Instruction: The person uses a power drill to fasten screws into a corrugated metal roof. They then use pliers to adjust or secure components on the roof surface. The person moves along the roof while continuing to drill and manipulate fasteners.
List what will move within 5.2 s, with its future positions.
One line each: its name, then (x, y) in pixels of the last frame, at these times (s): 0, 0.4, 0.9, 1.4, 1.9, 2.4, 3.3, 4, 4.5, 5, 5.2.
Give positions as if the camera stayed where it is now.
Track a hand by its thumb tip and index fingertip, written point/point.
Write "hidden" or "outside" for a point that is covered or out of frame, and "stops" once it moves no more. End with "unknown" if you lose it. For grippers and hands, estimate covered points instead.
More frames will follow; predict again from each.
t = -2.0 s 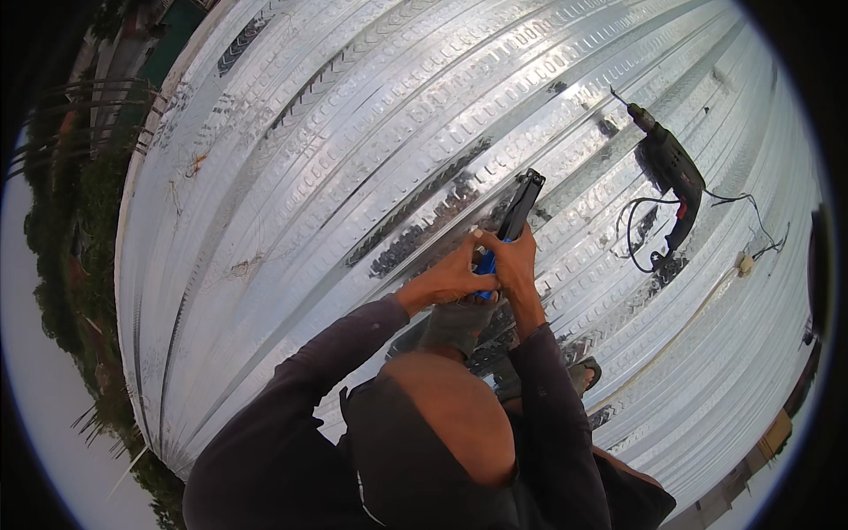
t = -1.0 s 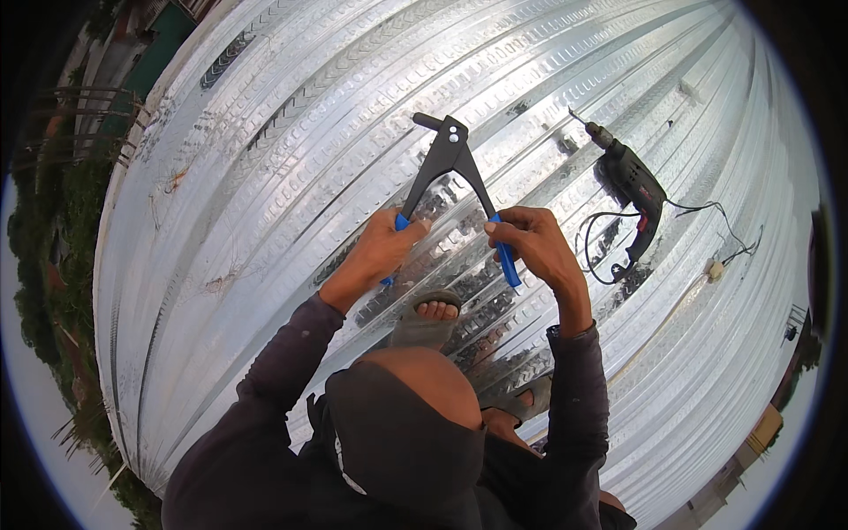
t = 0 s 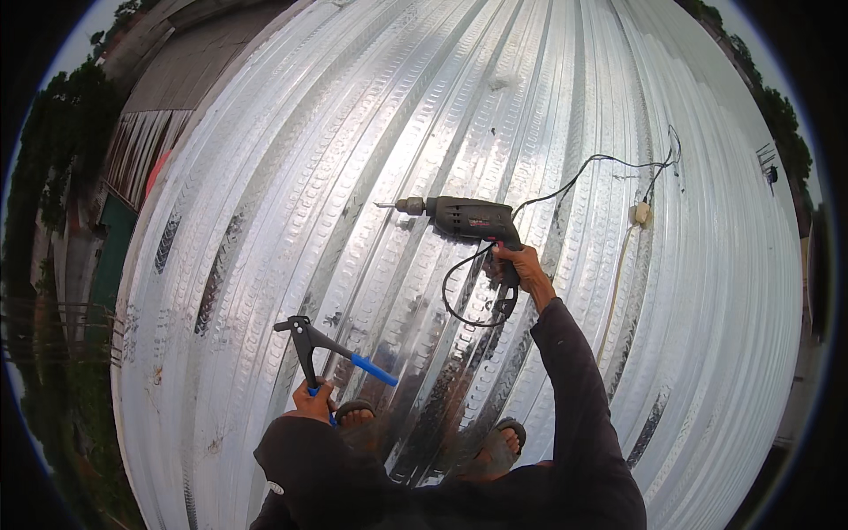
blue-handled rivet pliers: (311, 344) (243, 381) (105, 417) (151, 172) hidden hidden hidden hidden hidden (806, 238) (802, 216)
black corded power drill: (473, 221) (505, 254) (711, 512) hidden hidden hidden hidden hidden hidden hidden hidden
left hand: (328, 383)/(324, 385) (268, 423)/(262, 429) (128, 461)/(126, 465) (120, 208)/(134, 199) unknown
right hand: (494, 249)/(497, 250) (519, 289)/(517, 300) outside unknown

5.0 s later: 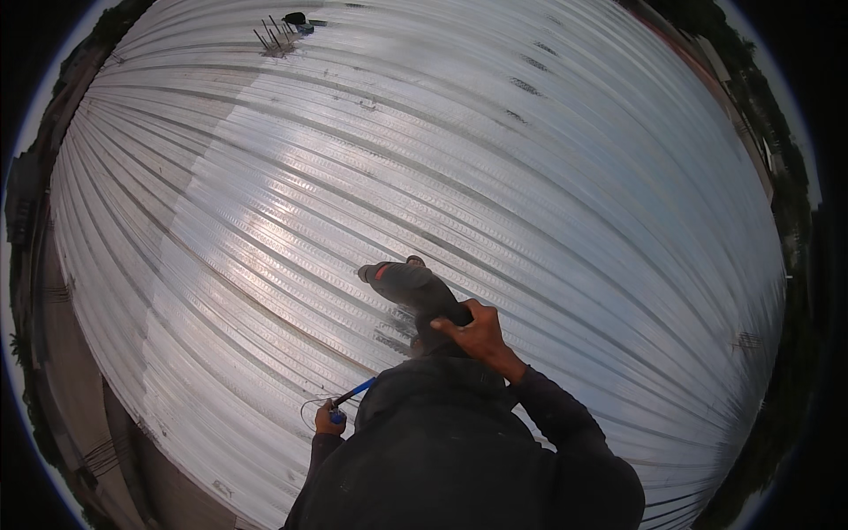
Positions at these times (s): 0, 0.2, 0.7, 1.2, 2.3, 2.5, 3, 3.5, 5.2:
blue-handled rivet pliers: (339, 403) (321, 408) (285, 320) (224, 174) (295, 55) (291, 51) (242, 87) (247, 68) (202, 82)
black corded power drill: (413, 288) (411, 235) (418, 133) (428, 97) (451, 4) outside outside outside outside
left hand: (336, 404)/(335, 403) (329, 411)/(322, 410) (294, 309)/(297, 312) (228, 168)/(229, 169) (298, 50)/(293, 55) (294, 47)/(288, 53) (245, 81)/(242, 88) (247, 62)/(244, 70) (203, 75)/(202, 82)
right hand: (432, 325)/(453, 312) (425, 261)/(447, 257) (420, 148)/(441, 161) (427, 104)/(433, 122) (455, 4)/(458, 10) outside outside outside outside

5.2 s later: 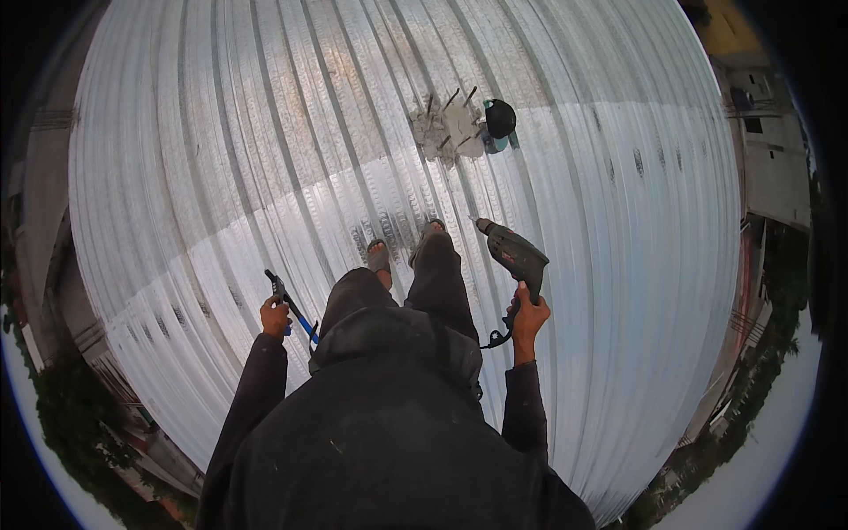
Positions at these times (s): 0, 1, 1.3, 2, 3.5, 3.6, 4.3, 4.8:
blue-handled rivet pliers: (282, 295) (326, 212) (328, 210) (318, 197) stops
black corded power drill: (517, 256) (434, 161) (432, 157) (434, 166) (413, 166) stops
left hand: (287, 304)/(283, 295) (326, 214)/(324, 209) (326, 210)/(325, 204) (397, 156)/(406, 160) (411, 149)/(417, 158) stops
right hand: (523, 282)/(520, 295) (441, 175)/(449, 182) (435, 169)/(443, 176) (436, 176)/(446, 181) (412, 188)/(425, 177) (410, 184)/(418, 181) (410, 192)/(415, 189) (413, 189)/(422, 184)

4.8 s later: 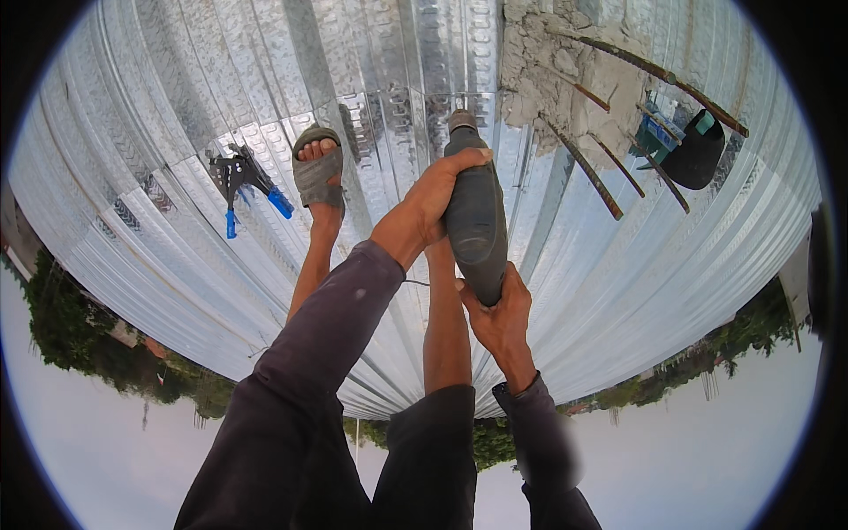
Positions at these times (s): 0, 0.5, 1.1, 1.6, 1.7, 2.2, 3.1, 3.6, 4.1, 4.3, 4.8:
black corded power drill: (474, 212) (468, 214) (480, 208) (476, 207) (477, 208) (479, 225) (434, 302) (452, 284) (490, 222) (490, 218) (491, 211)
left hand: (485, 153)/(493, 173) (474, 158)/(489, 178) (481, 149)/(492, 172) (483, 144)/(492, 169) (486, 146)/(493, 168) (489, 168)/(494, 185) (442, 284)/(429, 257) (467, 250)/(460, 234) (493, 163)/(502, 184) (492, 158)/(502, 179) (497, 152)/(502, 172)
right hand: (461, 286)/(486, 268) (469, 287)/(505, 243) (479, 282)/(512, 239) (461, 290)/(501, 242) (461, 292)/(499, 244) (465, 306)/(504, 257) (434, 373)/(465, 329) (442, 361)/(469, 324) (474, 297)/(503, 279) (477, 287)/(503, 276) (483, 282)/(511, 261)

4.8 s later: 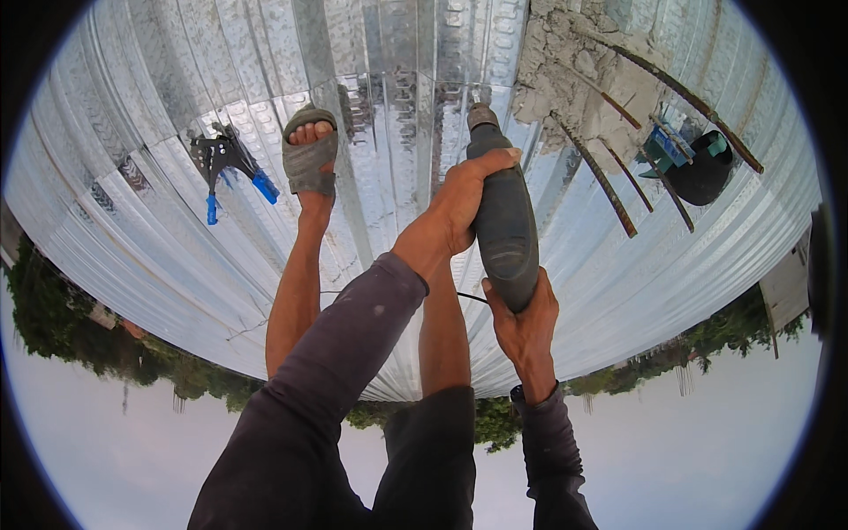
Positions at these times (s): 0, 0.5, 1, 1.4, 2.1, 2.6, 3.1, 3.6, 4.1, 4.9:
black corded power drill: (502, 215) (504, 203) (499, 197) (506, 195) (501, 199) (510, 195) (501, 185) (511, 181) (504, 186) (498, 185)
left hand: (517, 154)/(516, 173) (527, 175)/(522, 185) (519, 163)/(520, 174) (515, 156)/(524, 165) (507, 158)/(518, 166) (513, 152)/(521, 158) (499, 137)/(517, 145) (514, 140)/(521, 147) (510, 149)/(519, 153) (504, 144)/(516, 153)
right hand: (487, 286)/(517, 266) (505, 283)/(523, 270) (506, 279)/(526, 268) (522, 275)/(537, 262) (525, 278)/(539, 260) (539, 271)/(550, 251) (533, 262)/(544, 241) (539, 259)/(550, 239) (529, 265)/(542, 244) (529, 261)/(540, 242)

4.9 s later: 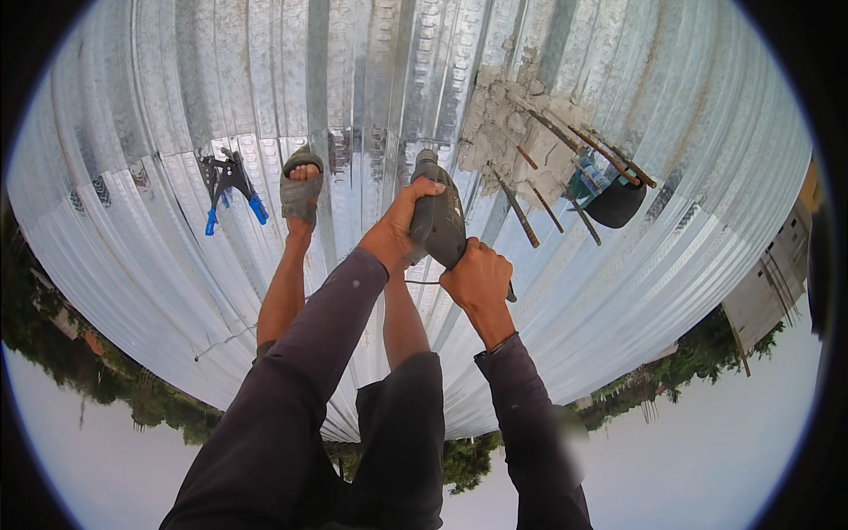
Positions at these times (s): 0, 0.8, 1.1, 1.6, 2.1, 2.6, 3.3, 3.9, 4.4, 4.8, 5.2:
black corded power drill: (437, 215) (447, 206) (459, 216) (460, 211) (456, 211) (462, 209) (441, 238) (431, 225) (434, 224) (431, 224) (442, 213)
left hand: (441, 185)/(451, 192) (458, 173)/(458, 184) (471, 189)/(464, 192) (465, 180)/(464, 188) (460, 183)/(461, 192) (472, 180)/(467, 190) (443, 218)/(452, 220) (439, 227)/(431, 219) (434, 228)/(434, 217) (436, 228)/(432, 218) (451, 214)/(445, 218)
right hand: (461, 270)/(469, 256) (467, 258)/(476, 248) (468, 266)/(476, 257) (470, 265)/(481, 253) (467, 267)/(477, 255) (473, 260)/(482, 251) (462, 295)/(468, 274) (442, 284)/(457, 272) (453, 281)/(465, 269) (443, 284)/(459, 271) (447, 272)/(469, 263)

